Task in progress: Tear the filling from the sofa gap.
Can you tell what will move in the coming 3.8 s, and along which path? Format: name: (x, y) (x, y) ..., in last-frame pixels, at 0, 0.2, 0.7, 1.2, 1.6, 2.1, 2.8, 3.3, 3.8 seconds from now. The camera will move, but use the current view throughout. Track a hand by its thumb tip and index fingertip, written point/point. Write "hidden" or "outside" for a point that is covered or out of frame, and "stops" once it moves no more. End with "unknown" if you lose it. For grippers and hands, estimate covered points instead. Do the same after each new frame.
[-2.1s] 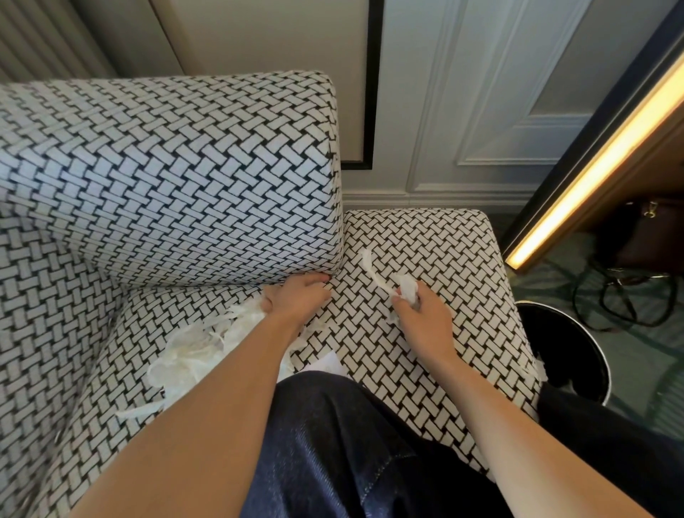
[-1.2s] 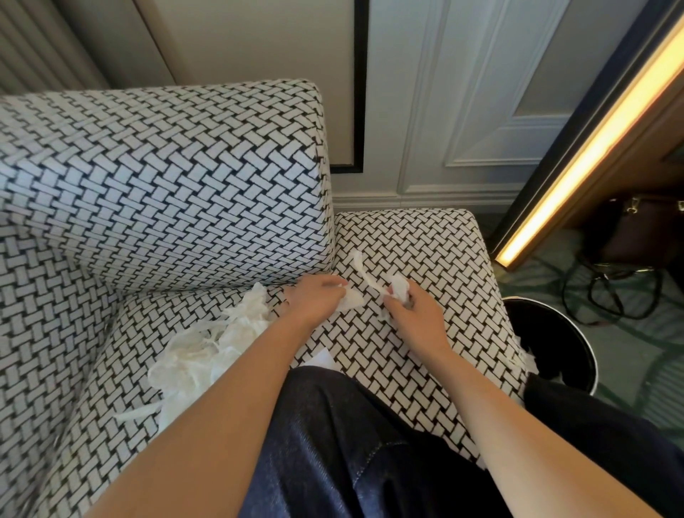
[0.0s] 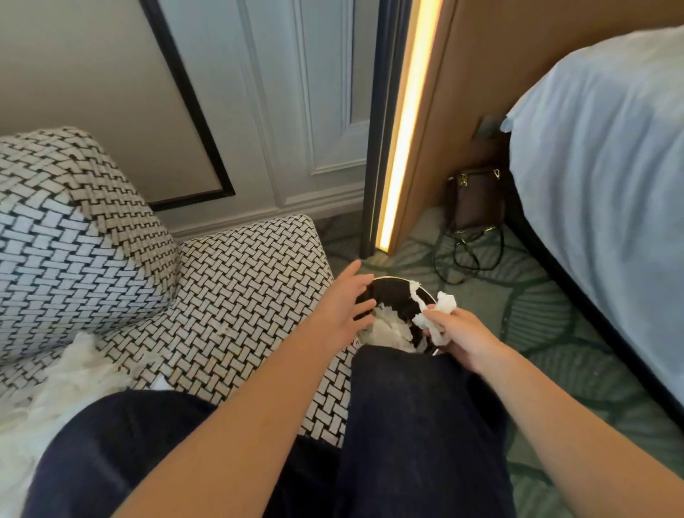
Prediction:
large crumpled white tissue wad: (80, 372) (80, 372) (80, 372) (80, 372) (80, 372) (80, 372) (67, 386) (74, 338) (214, 287)
white card with gold print: (160, 385) (160, 385) (160, 385) hidden hidden hidden (175, 377) (193, 347) (298, 298)
left hand: (372, 281)/(360, 264) (360, 286)/(353, 270) (330, 287)/(335, 277) (190, 283)/(208, 271) (38, 341)/(48, 322) (76, 427)/(83, 373) (60, 400)/(57, 396) (30, 344)/(26, 332) (181, 281)/(193, 275)
right hand: (421, 313)/(419, 311) (419, 302)/(421, 304) (418, 288)/(415, 293) (302, 287)/(303, 281) (172, 340)/(167, 343) (96, 383)/(125, 421) (162, 352)/(168, 376) (203, 334)/(200, 337) (319, 298)/(308, 285)

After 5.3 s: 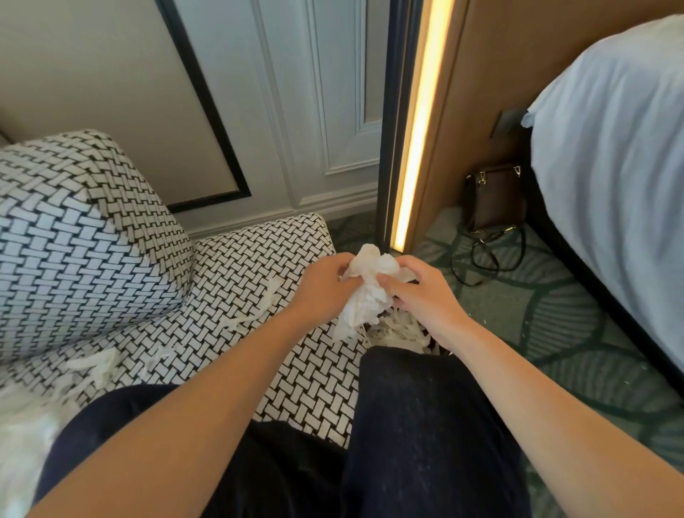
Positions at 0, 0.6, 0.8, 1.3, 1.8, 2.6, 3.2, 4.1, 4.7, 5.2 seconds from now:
large crumpled white tissue wad: (367, 288) (409, 267) (418, 271) (420, 274) (428, 281) hidden hidden hidden hidden hidden
left hand: (365, 270)/(368, 271) (377, 250)/(376, 250) (382, 257)/(380, 258) (398, 268)/(392, 257) (403, 262)/(388, 247) (259, 306)/(243, 299) (363, 280)/(366, 277) (339, 268)/(354, 270) outside/(1, 329) outside
right hand: (376, 275)/(375, 266) (429, 253)/(426, 250) (438, 261)/(437, 256) (431, 272)/(430, 265) (444, 276)/(442, 273) (360, 282)/(356, 277) (364, 279)/(364, 270) (381, 256)/(371, 263) (41, 324)/(45, 320) outside

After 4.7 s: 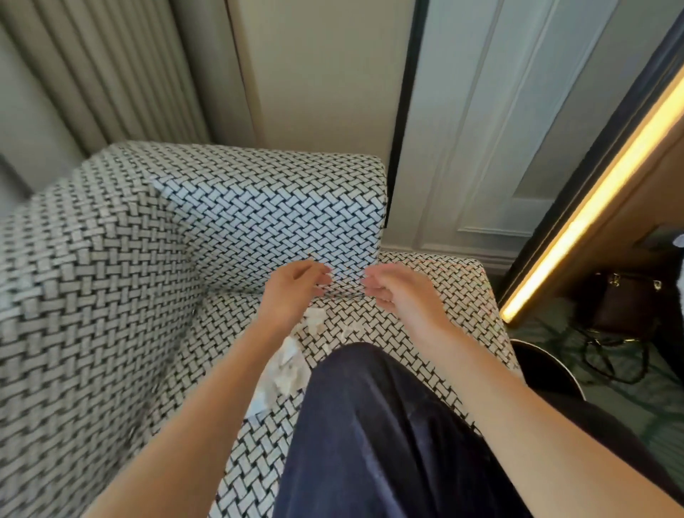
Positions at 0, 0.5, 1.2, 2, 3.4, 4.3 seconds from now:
crumpled white tissue sheet: (280, 374) (280, 374) (260, 371) (291, 327) (582, 376) hidden
ragged white tissue piece: hidden (261, 325) (256, 316) (352, 284) hidden hidden
left hand: (318, 264)/(332, 267) (213, 336)/(226, 333) (259, 393)/(228, 370) (271, 301)/(265, 293) (547, 323)/(535, 327) (303, 302)/(313, 300)
right hand: (371, 273)/(363, 271) (256, 351)/(252, 333) (270, 329)/(263, 320) (366, 297)/(362, 277) (618, 350)/(599, 359) (393, 294)/(388, 293)

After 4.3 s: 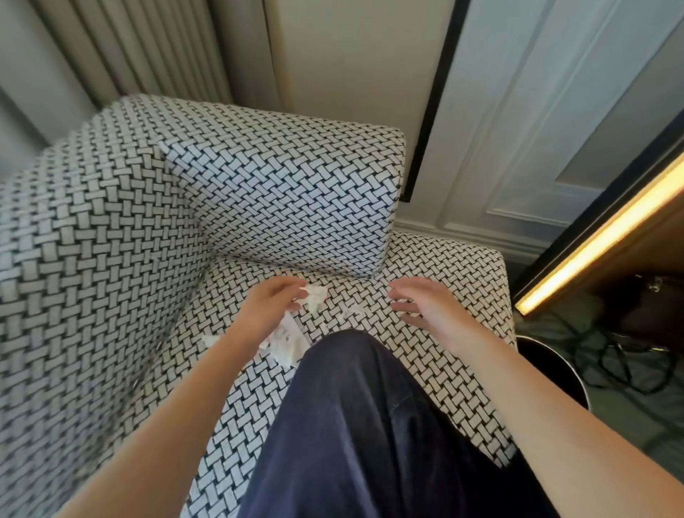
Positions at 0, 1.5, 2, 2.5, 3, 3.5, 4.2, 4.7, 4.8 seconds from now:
narrow white tissue shred: (314, 296) (283, 289) (278, 289) (278, 286) (395, 297) (606, 341) (643, 380) (632, 368) (615, 376)
white tissue scrap: (217, 341) (259, 334) (265, 330) (259, 337) (283, 291) (482, 284) (566, 343) hidden hidden
left hand: (297, 284)/(308, 282) (257, 337)/(245, 309) (266, 334)/(253, 317) (254, 340)/(246, 336) (284, 298)/(277, 299) (508, 291)/(502, 281) (595, 348)/(580, 326) (609, 351)/(600, 341) (610, 350)/(602, 340)
right hand: (391, 284)/(388, 283) (289, 283)/(292, 282) (282, 286)/(287, 287) (277, 283)/(280, 284) (393, 294)/(388, 292) (599, 337)/(591, 334) (639, 376)/(630, 377) (645, 367)/(623, 360) (645, 367)/(629, 361)

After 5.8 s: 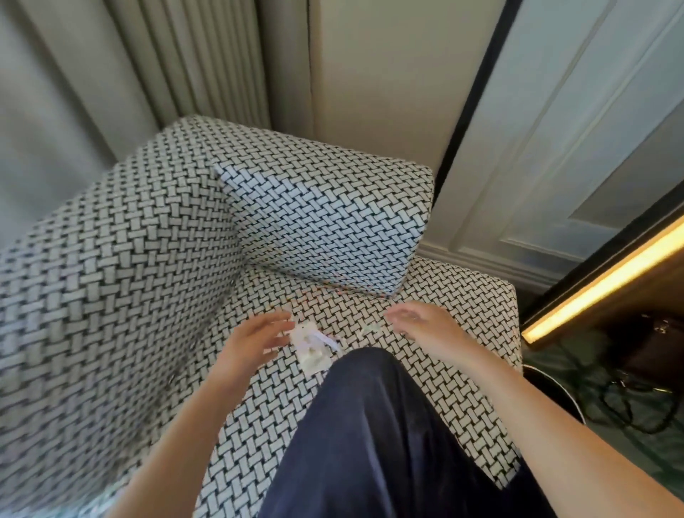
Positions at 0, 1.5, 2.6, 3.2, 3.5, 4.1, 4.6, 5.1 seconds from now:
white card with gold print: (313, 347) (322, 298) (422, 346) (439, 346) stops
tiny white tissue bits: (286, 310) (286, 310) (323, 331) (317, 329) (352, 317) (360, 320) (333, 319) (333, 312)
left hand: (286, 322)/(293, 316) (279, 345)/(268, 319) (330, 345)/(326, 320) (303, 334)/(303, 338) (346, 320)/(348, 313) (351, 321)/(348, 321) (326, 320)/(326, 321) (325, 317)/(324, 308)
right hand: (386, 314)/(379, 311) (331, 302)/(334, 302) (428, 354)/(429, 354) (447, 356)/(446, 352) (448, 354)/(448, 351) (452, 351)/(453, 347) (442, 356)/(442, 350) (448, 356)/(447, 352)

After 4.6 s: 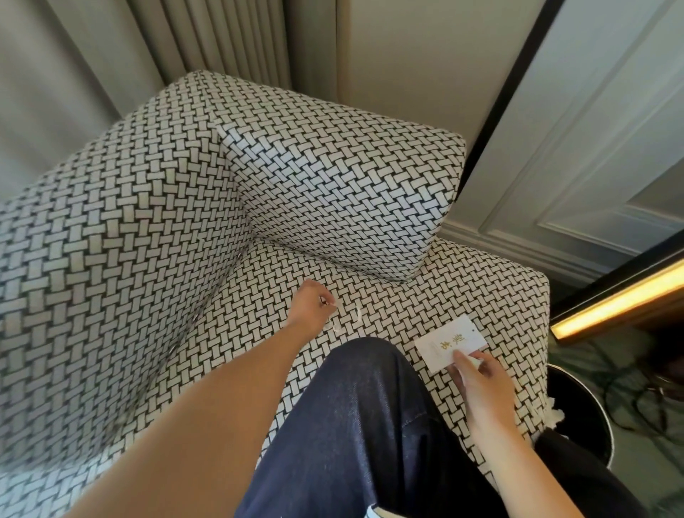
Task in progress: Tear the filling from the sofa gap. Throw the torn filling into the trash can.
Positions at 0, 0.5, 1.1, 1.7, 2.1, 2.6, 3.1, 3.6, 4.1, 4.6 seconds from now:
white card with gold print: (450, 343) (456, 343) (464, 345) (518, 361) (642, 405) (649, 438) (641, 460) hidden hidden hidden
tiny white tissue bits: (338, 304) (338, 298) (351, 308) (365, 318) (527, 341) hidden hidden hidden hidden hidden
left hand: (334, 302)/(334, 303) (333, 299)/(333, 290) (345, 316)/(344, 319) (361, 309)/(354, 314) (518, 347)/(519, 346) (615, 402)/(624, 400) (628, 405)/(645, 410) (506, 319)/(516, 317) (273, 309)/(280, 304) (218, 372)/(223, 349)
right hand: (457, 354)/(458, 347) (464, 355)/(464, 349) (471, 357)/(472, 350) (512, 372)/(511, 368) (619, 415)/(625, 419) (640, 440)/(644, 441) outside/(653, 419) (555, 336)/(530, 325) (337, 280)/(328, 276) (206, 320)/(207, 316)

